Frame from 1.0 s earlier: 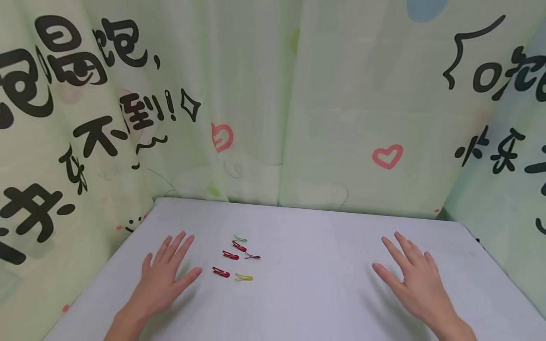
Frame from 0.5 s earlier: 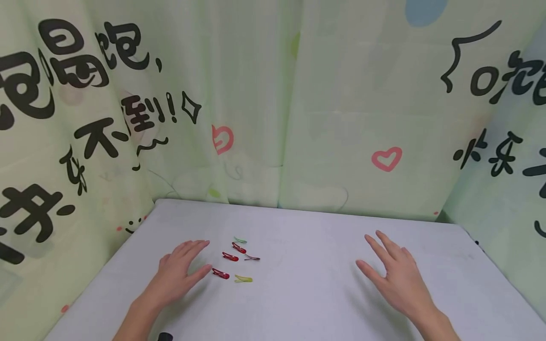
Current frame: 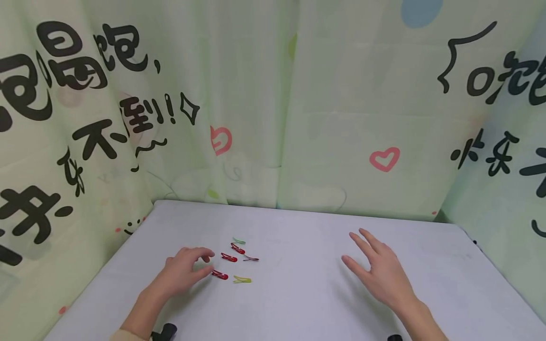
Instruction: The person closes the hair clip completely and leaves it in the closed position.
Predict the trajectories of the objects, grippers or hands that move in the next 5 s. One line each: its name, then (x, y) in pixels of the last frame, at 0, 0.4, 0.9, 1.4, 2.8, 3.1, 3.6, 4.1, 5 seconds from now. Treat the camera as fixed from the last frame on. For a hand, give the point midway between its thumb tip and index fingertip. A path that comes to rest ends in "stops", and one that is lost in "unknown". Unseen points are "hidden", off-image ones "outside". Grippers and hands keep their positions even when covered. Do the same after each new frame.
red snap hair clip: (220, 275) (221, 276) (223, 271) (242, 260) (289, 250) (291, 251) (291, 254) (291, 259) (290, 259)
left hand: (222, 261) (222, 269) (224, 268) (240, 257) (288, 249) (291, 251) (293, 252) (292, 257) (291, 256)
right hand: (353, 244) (344, 242) (337, 240) (327, 240) (306, 249) (305, 253) (305, 255) (304, 258) (303, 259)

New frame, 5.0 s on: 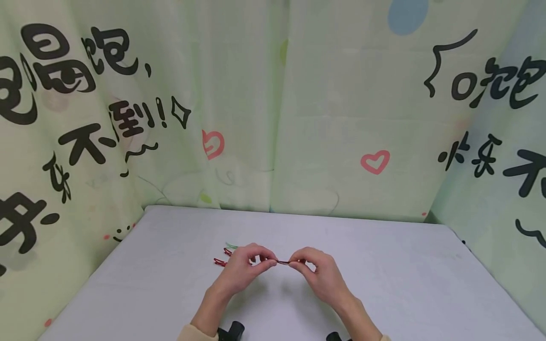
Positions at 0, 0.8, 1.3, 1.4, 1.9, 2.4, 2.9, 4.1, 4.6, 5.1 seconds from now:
red snap hair clip: (283, 262) (284, 265) (284, 265) (283, 264) (286, 262) (291, 261) (310, 251) (334, 253) (337, 258) (341, 258)
left hand: (284, 260) (285, 259) (285, 259) (285, 259) (284, 258) (282, 256) (257, 260) (236, 275) (236, 280) (238, 274)
right hand: (296, 262) (296, 265) (296, 266) (296, 265) (295, 265) (302, 261) (322, 251) (345, 251) (348, 256) (346, 252)

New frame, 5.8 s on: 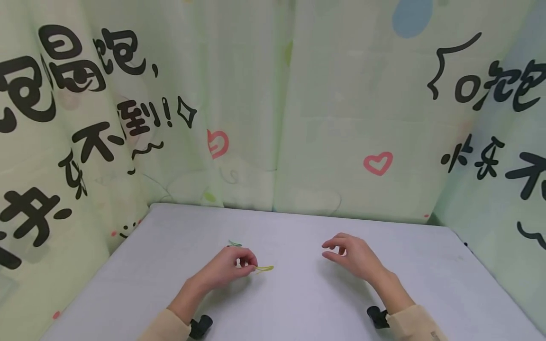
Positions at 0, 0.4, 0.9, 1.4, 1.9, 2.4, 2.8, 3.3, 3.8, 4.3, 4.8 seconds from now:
yellow snap hair clip: (264, 269) (277, 265) (286, 263) (286, 263) (288, 261) stops
left hand: (262, 266) (275, 263) (284, 259) (286, 260) (290, 260) stops
right hand: (330, 250) (317, 253) (301, 259) stops

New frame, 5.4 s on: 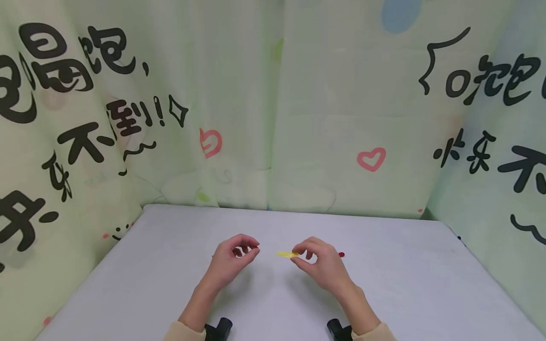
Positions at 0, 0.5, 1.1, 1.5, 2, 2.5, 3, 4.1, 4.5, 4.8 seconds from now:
yellow snap hair clip: (288, 255) (298, 251) (318, 250) (326, 250) (333, 254) (338, 259) (338, 263) stops
red snap hair clip: (220, 260) (220, 260) (220, 260) (220, 260) (220, 260) (220, 260) (220, 261) (233, 254) (242, 251) (254, 252)
left hand: (266, 247) (241, 244) (224, 244) (223, 251) (221, 256) (222, 256) (222, 257) (234, 252) (244, 249) (254, 249)
right hand: (299, 255) (312, 253) (330, 252) (338, 251) (345, 254) (349, 260) (348, 261) (344, 247) (331, 245) (318, 245)

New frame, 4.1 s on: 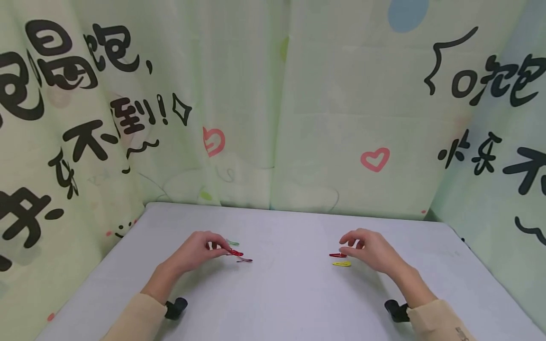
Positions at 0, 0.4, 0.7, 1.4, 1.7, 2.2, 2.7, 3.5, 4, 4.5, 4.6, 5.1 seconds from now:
red snap hair clip: (235, 253) (245, 250) (257, 251) (279, 252) (283, 253) (285, 254) (285, 254) (285, 251) (286, 250) stops
left hand: (237, 251) (247, 248) (257, 249) (279, 249) (285, 252) (288, 254) (287, 253) stops
right hand: (346, 247) (334, 245) (321, 246) (299, 251) (296, 255) (299, 254) stops

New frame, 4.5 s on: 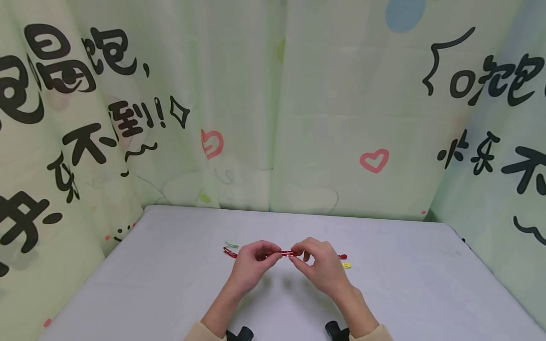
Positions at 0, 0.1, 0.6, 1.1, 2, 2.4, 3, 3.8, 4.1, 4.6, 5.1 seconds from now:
red snap hair clip: (288, 253) (287, 253) (289, 253) (296, 255) (318, 257) (330, 261) (343, 269) (342, 274) stops
dark red snap hair clip: (244, 262) (244, 262) (244, 262) (244, 262) (244, 262) (244, 262) (244, 263) (246, 258) (248, 257) (251, 255) (254, 250)
left hand: (289, 251) (289, 251) (289, 252) (269, 248) (245, 249) (243, 252) (245, 257) (246, 257) (248, 254) (252, 252) (255, 248)
right hand: (298, 254) (298, 254) (300, 254) (308, 256) (328, 258) (340, 260) (351, 267) (352, 271) (352, 272) (352, 267) (344, 257)

